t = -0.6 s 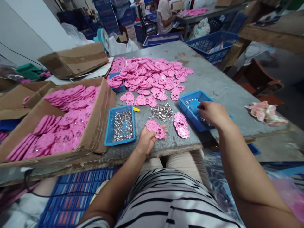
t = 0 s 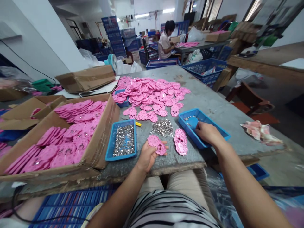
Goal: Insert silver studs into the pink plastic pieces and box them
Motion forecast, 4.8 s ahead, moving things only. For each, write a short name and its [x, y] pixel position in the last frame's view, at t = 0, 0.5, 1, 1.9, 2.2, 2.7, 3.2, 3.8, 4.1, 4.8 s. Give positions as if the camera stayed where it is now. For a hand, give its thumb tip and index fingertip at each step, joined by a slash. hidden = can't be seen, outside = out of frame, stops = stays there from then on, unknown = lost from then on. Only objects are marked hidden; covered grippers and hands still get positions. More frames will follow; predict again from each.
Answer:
pink skull-shaped plastic piece: [157, 145] [157, 144] [156, 143] [156, 149] [156, 150] [156, 149] [155, 145] [156, 146] [156, 145] [163, 151]
left hand: [160, 148]/[158, 140] [160, 147]/[158, 139] [159, 145]/[158, 139] [168, 151]/[160, 146] [168, 151]/[160, 148] [166, 151]/[161, 147] [164, 151]/[157, 145] [166, 152]/[159, 144] [166, 152]/[158, 145] [166, 161]/[164, 144]
right hand: [198, 129]/[195, 130] [196, 129]/[194, 130] [199, 124]/[198, 125] [165, 149]/[164, 155] [165, 151]/[164, 155] [165, 150]/[166, 151] [162, 149]/[165, 151] [162, 150]/[167, 156] [161, 150]/[166, 155] [166, 150]/[170, 156]

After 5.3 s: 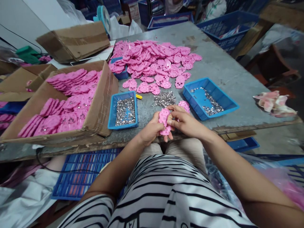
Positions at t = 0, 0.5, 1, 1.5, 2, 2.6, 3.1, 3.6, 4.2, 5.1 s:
pink skull-shaped plastic piece: [164, 121] [164, 121] [164, 120] [164, 120] [160, 117] [158, 117] [159, 117] [158, 117] [158, 114] [160, 114]
small stack of pink plastic pieces: [184, 107] [184, 107] [184, 107] [184, 107] [184, 107] [184, 102] [200, 107] stops
left hand: [168, 130]/[167, 115] [172, 126]/[168, 114] [172, 125]/[167, 115] [168, 127]/[166, 115] [167, 120]/[162, 114] [165, 119]/[161, 114] [166, 119]/[162, 115] [165, 119]/[161, 114] [168, 120]/[159, 113] [159, 109]/[163, 110]
right hand: [168, 121]/[171, 126] [166, 121]/[169, 125] [167, 121]/[166, 124] [199, 95]/[200, 95] [194, 92]/[191, 91] [183, 113]/[177, 115] [180, 110]/[179, 111] [176, 111]/[173, 111] [169, 116]/[170, 114] [170, 115]/[172, 119]

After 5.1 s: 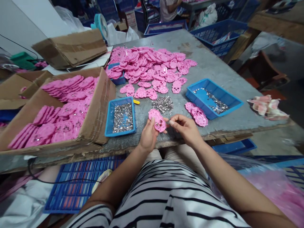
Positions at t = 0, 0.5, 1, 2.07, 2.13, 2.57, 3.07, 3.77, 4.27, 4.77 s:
pink skull-shaped plastic piece: [157, 120] [157, 119] [154, 123] [153, 124] [153, 123] [151, 122] [149, 125] [146, 129] [142, 123] [147, 120]
left hand: [157, 116]/[160, 116] [156, 119]/[156, 107] [153, 118]/[154, 117] [160, 124]/[155, 120] [160, 124]/[155, 120] [158, 124]/[154, 119] [143, 116]/[150, 112] [146, 124]/[144, 113] [148, 122]/[146, 118] [139, 117]/[145, 107]
right hand: [167, 122]/[170, 126] [162, 122]/[166, 126] [169, 108]/[169, 111] [166, 101]/[164, 100] [166, 102]/[163, 100] [150, 103]/[147, 103] [125, 121]/[126, 123] [122, 113]/[119, 115] [147, 112]/[152, 110] [156, 123]/[161, 123]

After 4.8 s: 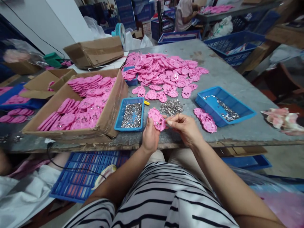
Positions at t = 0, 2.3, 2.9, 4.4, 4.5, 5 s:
pink skull-shaped plastic piece: [157, 119] hidden [159, 117] [158, 121] [159, 121] [162, 123]
right hand: [166, 122]/[170, 123] [134, 120]/[134, 121] [131, 118]/[130, 119] [166, 124]/[169, 126] [166, 123]/[170, 126] [164, 122]/[170, 130]

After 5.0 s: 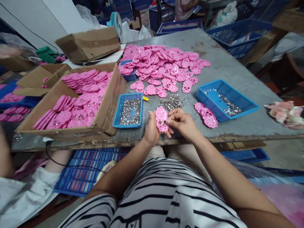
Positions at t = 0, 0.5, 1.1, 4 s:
left hand: [151, 106]/[167, 108] [152, 107]/[168, 108] [154, 108]/[170, 111] [71, 109]/[63, 98]
right hand: [164, 119]/[170, 127] [162, 119]/[170, 127] [163, 120]/[170, 123] [169, 135]/[170, 137]

